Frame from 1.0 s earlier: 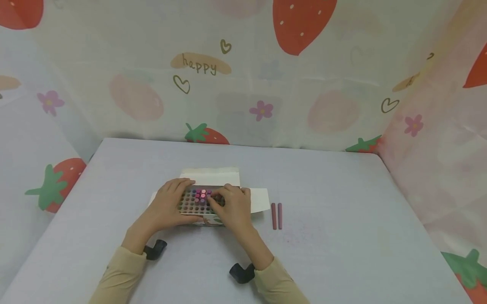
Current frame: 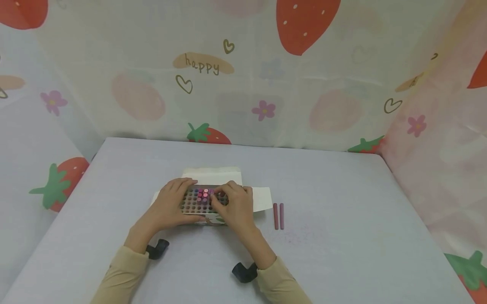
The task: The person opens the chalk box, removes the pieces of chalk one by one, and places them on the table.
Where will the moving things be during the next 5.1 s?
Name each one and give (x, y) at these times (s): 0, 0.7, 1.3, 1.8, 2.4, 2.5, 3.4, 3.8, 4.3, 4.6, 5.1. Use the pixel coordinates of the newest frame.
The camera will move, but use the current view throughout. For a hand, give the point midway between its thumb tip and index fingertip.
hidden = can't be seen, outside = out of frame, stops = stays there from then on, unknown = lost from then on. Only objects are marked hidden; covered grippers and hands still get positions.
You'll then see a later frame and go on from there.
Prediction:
grayish purple chalk stick: (212, 195) (214, 194) (218, 190) (230, 184) (255, 182) (259, 182) (288, 194) (290, 206) (289, 213) stops
right hand: (213, 191) (215, 189) (222, 183) (236, 176) (259, 172) (263, 172) (288, 181) (288, 191) (286, 199) stops

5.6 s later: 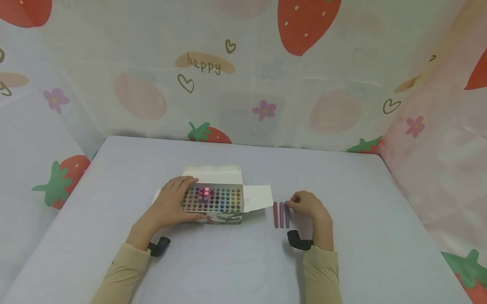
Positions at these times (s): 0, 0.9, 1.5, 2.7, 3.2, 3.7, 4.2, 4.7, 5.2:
right hand: (284, 201) (283, 201) (279, 191) (230, 188) (214, 189) (203, 185) (202, 186) (199, 178) (201, 177)

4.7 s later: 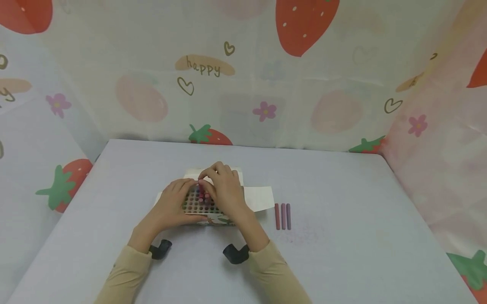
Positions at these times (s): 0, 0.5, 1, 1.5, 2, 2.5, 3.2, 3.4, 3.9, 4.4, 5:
magenta chalk stick: (200, 188) (199, 190) (213, 191) (235, 193) (255, 196) (273, 200) (293, 212) (295, 214) stops
right hand: (200, 180) (202, 179) (214, 181) (235, 180) (253, 182) (271, 186) (288, 196) (290, 199) stops

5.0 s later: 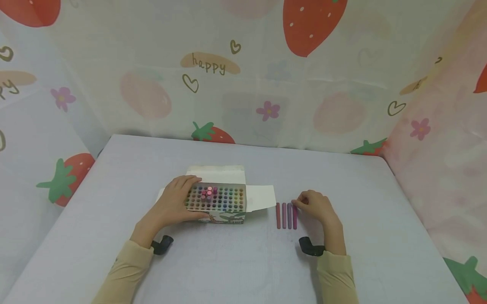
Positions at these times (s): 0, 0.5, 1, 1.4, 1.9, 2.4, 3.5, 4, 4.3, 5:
right hand: (290, 200) (290, 200) (290, 197) (289, 190) (287, 180) (276, 175) (236, 180) (216, 185) (206, 189) (203, 191)

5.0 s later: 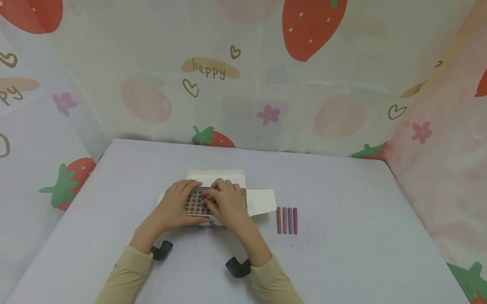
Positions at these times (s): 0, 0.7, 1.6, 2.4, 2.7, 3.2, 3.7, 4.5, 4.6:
crimson chalk stick: (204, 197) (204, 197) (203, 195) (206, 194) (206, 193) (209, 191) (219, 189) (252, 192) (259, 192)
right hand: (203, 195) (204, 193) (203, 189) (207, 183) (208, 181) (211, 179) (219, 178) (250, 179) (257, 179)

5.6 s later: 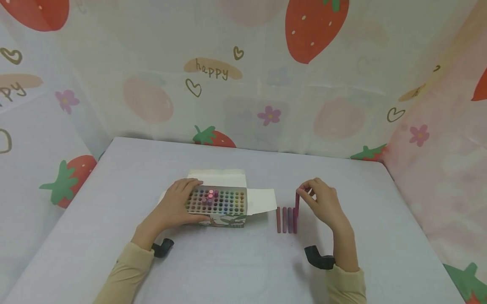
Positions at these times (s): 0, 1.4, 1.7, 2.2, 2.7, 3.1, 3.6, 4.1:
crimson chalk stick: (297, 204) (300, 221) stops
right hand: (292, 189) (294, 204) (294, 205) (294, 204) (293, 197) (286, 191) (268, 187) (238, 192)

